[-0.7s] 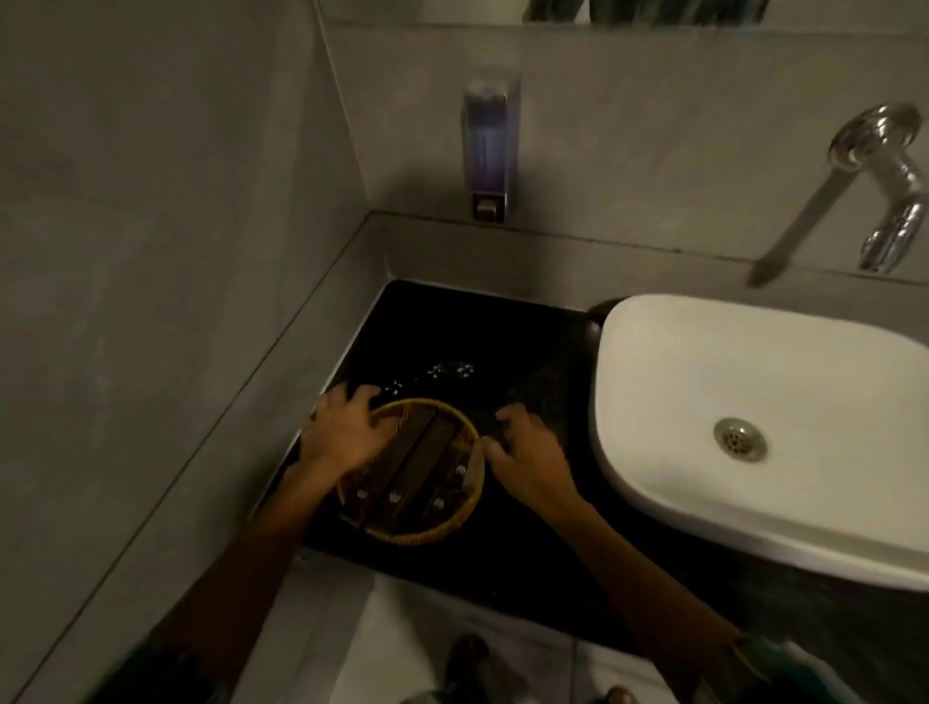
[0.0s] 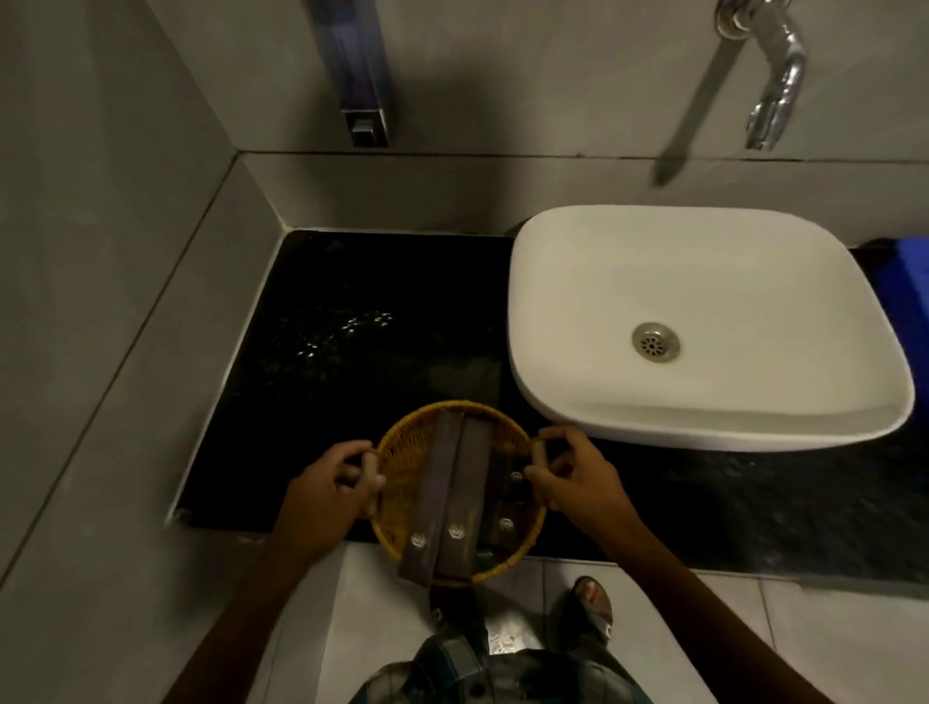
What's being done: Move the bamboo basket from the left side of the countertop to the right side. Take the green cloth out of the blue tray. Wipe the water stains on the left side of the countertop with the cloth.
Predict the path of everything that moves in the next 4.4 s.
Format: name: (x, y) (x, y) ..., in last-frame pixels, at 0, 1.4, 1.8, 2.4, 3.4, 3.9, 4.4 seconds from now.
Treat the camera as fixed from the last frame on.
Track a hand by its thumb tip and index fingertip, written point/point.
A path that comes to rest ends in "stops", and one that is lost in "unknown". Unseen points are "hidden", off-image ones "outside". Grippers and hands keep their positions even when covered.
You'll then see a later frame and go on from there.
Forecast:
round woven bamboo basket: (457, 494) hidden hidden (534, 519) stops
folded green cloth: hidden outside outside (492, 381) (266, 395) (368, 326) (312, 291)
left hand: (384, 479)/(376, 448) outside outside (442, 395)/(439, 358) (297, 397)/(268, 371) (402, 351)/(402, 320) (337, 302)/(323, 281)
right hand: (531, 471)/(542, 440) outside outside (503, 389)/(498, 366) (448, 335)/(478, 320) (454, 334)/(477, 317) (455, 333)/(480, 316)

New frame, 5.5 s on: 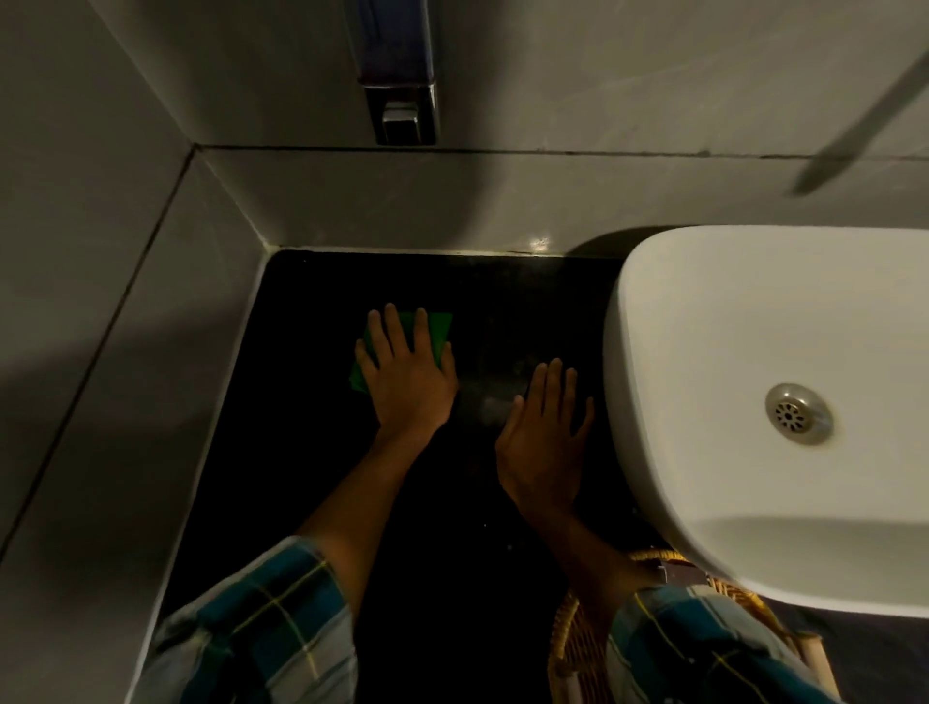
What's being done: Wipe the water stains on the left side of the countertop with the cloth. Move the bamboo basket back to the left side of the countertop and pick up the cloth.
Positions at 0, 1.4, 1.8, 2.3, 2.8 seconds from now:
round woven bamboo basket: (653, 624) (493, 625) (340, 607) (330, 630) (330, 630)
folded green cloth: (406, 345) (392, 430) (392, 430) (401, 403) (637, 464)
left hand: (443, 350)/(415, 315) (389, 636)/(361, 569) (210, 612)/(208, 553) (227, 597)/(199, 535) (578, 487)/(485, 390)
right hand: (521, 401)/(546, 372) (610, 675)/(611, 609) (420, 562)/(447, 532) (407, 398)/(423, 353) (653, 448)/(629, 400)

